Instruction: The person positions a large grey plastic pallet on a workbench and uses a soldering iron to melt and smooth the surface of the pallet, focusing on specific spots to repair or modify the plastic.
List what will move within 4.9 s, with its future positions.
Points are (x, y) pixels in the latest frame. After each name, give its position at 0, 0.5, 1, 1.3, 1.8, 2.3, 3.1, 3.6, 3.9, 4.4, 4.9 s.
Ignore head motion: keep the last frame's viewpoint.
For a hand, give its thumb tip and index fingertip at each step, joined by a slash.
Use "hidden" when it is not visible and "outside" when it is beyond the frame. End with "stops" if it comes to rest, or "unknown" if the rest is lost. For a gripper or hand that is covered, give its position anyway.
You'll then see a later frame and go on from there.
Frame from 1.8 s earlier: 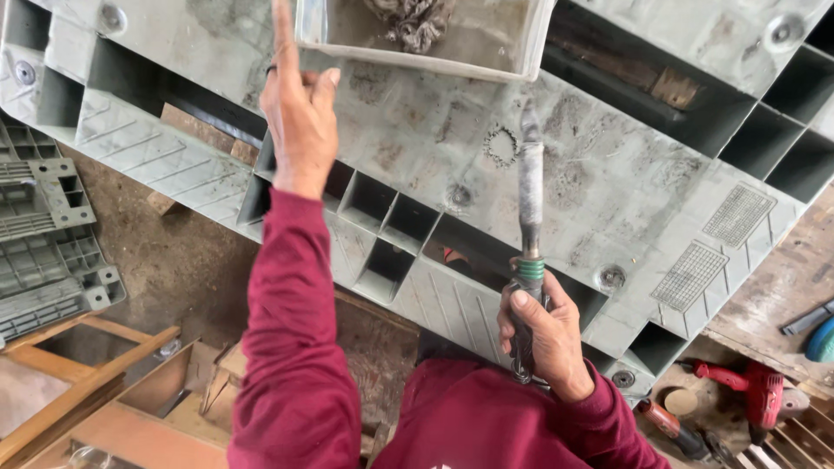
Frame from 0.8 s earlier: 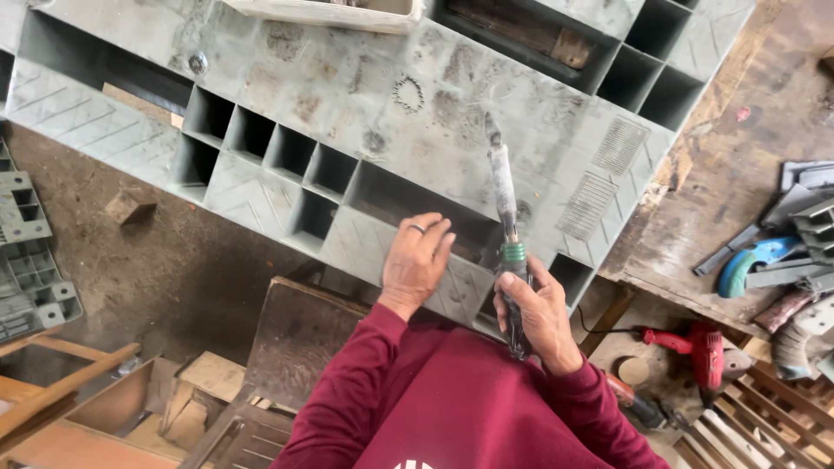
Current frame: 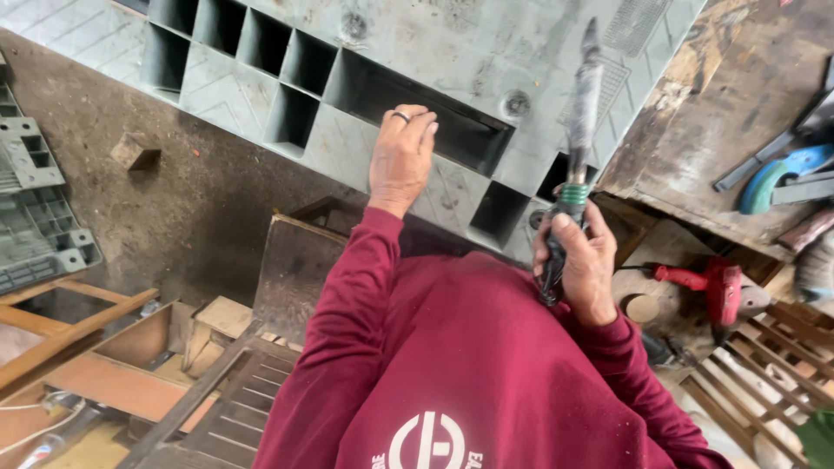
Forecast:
soldering iron with green collar: (576, 169) (469, 150) (417, 134) (435, 101) (441, 35) (444, 34) (422, 15) (429, 18) (425, 32) (417, 27) (417, 20)
left hand: (434, 127)/(433, 116) (378, 151)/(379, 135) (337, 52)/(336, 32) outside outside outside outside outside stops
right hand: (562, 218)/(560, 193) (447, 191)/(456, 174) (399, 182)/(421, 155) (425, 144)/(449, 117) (452, 75)/(469, 32) (442, 73)/(473, 40) (410, 66)/(446, 11) (418, 59)/(460, 18) (416, 68)/(456, 37) (403, 69)/(440, 24) (400, 58)/(445, 19)

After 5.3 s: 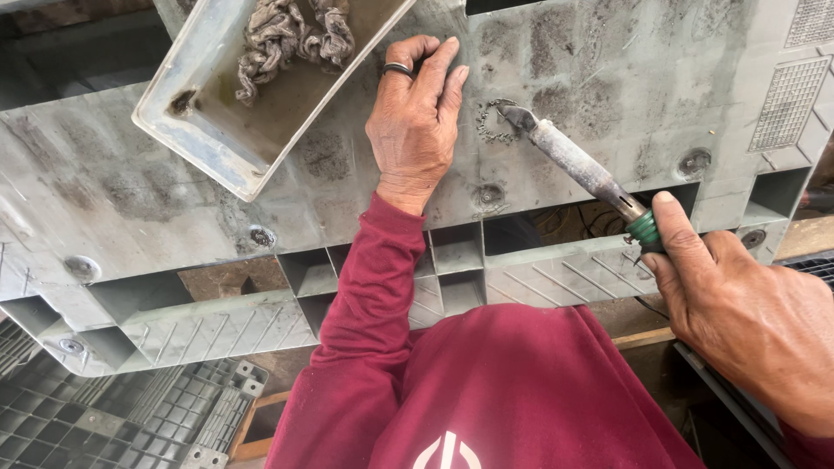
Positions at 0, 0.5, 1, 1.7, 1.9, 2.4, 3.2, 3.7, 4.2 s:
left hand: (467, 70)/(455, 41) (466, 67)/(454, 41) (464, 69)/(454, 42) (464, 67)/(454, 41) (464, 67)/(454, 41) (462, 67)/(452, 41) (462, 66)/(452, 39) (464, 69)/(452, 42) (475, 90)/(476, 57)
right hand: (650, 267)/(672, 195) (648, 261)/(664, 196) (636, 257)/(645, 189) (646, 252)/(657, 183) (655, 257)/(666, 189) (655, 249)/(662, 181) (655, 255)/(672, 184) (657, 270)/(675, 199) (654, 275)/(662, 208)

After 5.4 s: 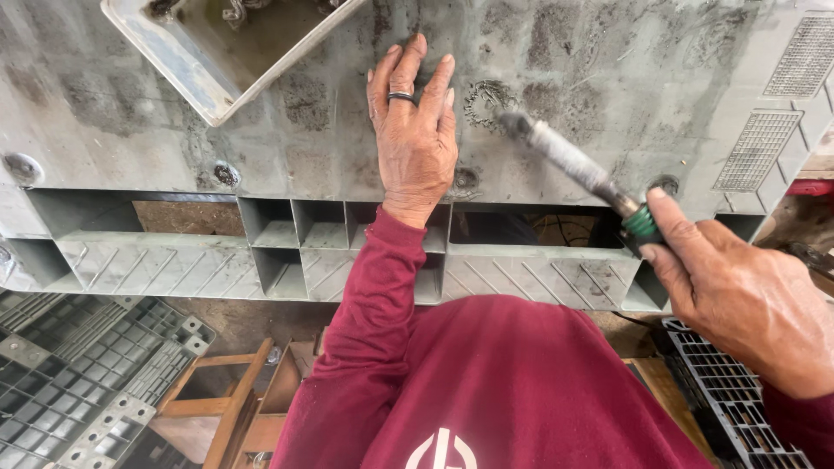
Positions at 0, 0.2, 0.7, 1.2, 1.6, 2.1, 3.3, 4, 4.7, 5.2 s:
soldering iron with green collar: (619, 202) (619, 201) (592, 201) (585, 202) (579, 192) (581, 191) (570, 199) (592, 189) (593, 193) (557, 197)
left hand: (450, 96)/(451, 61) (449, 95)/(452, 61) (448, 98)/(449, 60) (442, 95)/(434, 47) (439, 94)/(431, 47) (439, 94)/(432, 52) (438, 95)/(432, 49) (437, 95)/(430, 49) (435, 95)/(428, 49) (427, 93)/(426, 50)
right hand: (646, 254)/(659, 189) (649, 257)/(661, 188) (612, 259)/(633, 196) (595, 253)/(616, 196) (594, 247)/(610, 190) (599, 248)/(614, 184) (589, 258)/(601, 195) (616, 252)/(629, 184) (621, 248)/(626, 183) (572, 250)/(587, 195)

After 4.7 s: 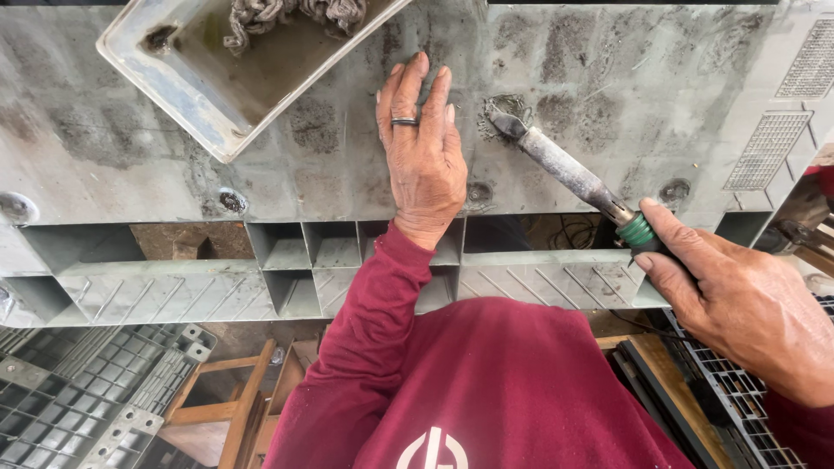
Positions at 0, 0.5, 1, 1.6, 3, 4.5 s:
soldering iron with green collar: (614, 208) (578, 214) (575, 222) (583, 212) (597, 218) (549, 260)
right hand: (646, 264)/(648, 198) (596, 266)/(609, 211) (594, 274)/(606, 216) (600, 269)/(612, 212) (617, 267)/(624, 207) (559, 321)/(576, 266)

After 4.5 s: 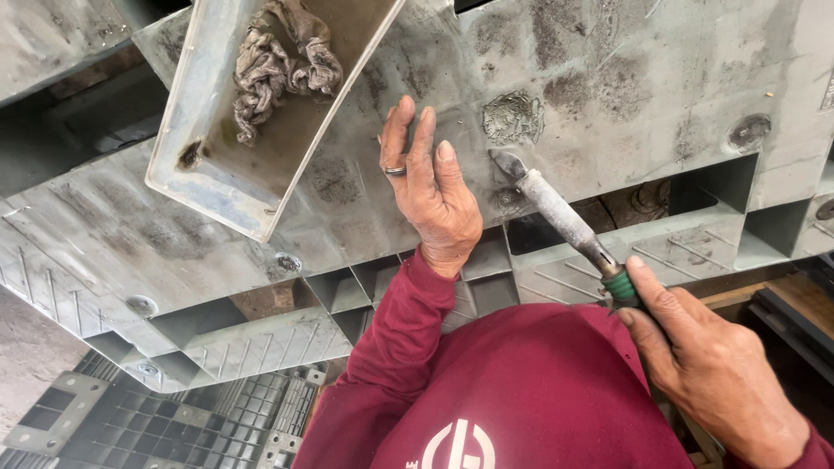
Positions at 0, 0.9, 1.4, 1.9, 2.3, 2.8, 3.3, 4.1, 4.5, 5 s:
soldering iron with green collar: (598, 255) (614, 233) (636, 227) (643, 228) (654, 213) (646, 211) (638, 200) (647, 194) (648, 195) (641, 223)
left hand: (445, 147)/(431, 112) (463, 141)/(455, 105) stops
right hand: (626, 321)/(632, 257) (642, 292)/(651, 222) (670, 288)/(677, 222) (668, 285)/(684, 220) (680, 274)/(694, 206) (677, 270)/(687, 201) (664, 262)/(678, 190) (674, 250)/(688, 183) (680, 256)/(689, 185) (675, 275)/(680, 210)

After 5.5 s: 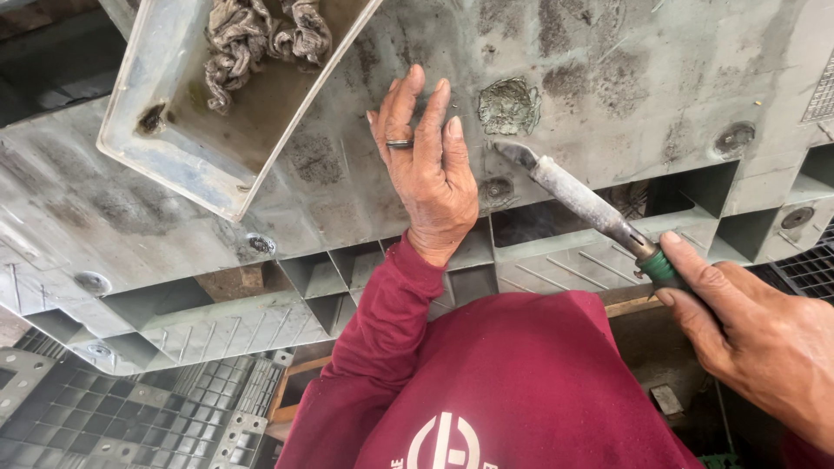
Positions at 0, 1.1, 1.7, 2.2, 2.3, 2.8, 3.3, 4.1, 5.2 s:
soldering iron with green collar: (632, 240) (644, 219) (664, 181) (673, 197) (673, 186) (668, 164) (612, 206) (517, 187) (458, 254)
left hand: (455, 126)/(447, 90) (457, 125)/(449, 89) (453, 124)/(440, 88) (445, 123)/(435, 90) (446, 124)/(433, 92) (440, 118)/(432, 91) (424, 126)/(415, 97) (541, 272)/(544, 245) (474, 338)/(418, 295)
right hand: (659, 293)/(668, 227) (676, 277)/(683, 213) (694, 238)/(704, 170) (713, 247)/(712, 181) (718, 236)/(716, 171) (712, 216)/(710, 143) (649, 257)/(645, 194) (549, 269)/(552, 210) (609, 55)/(599, 32)

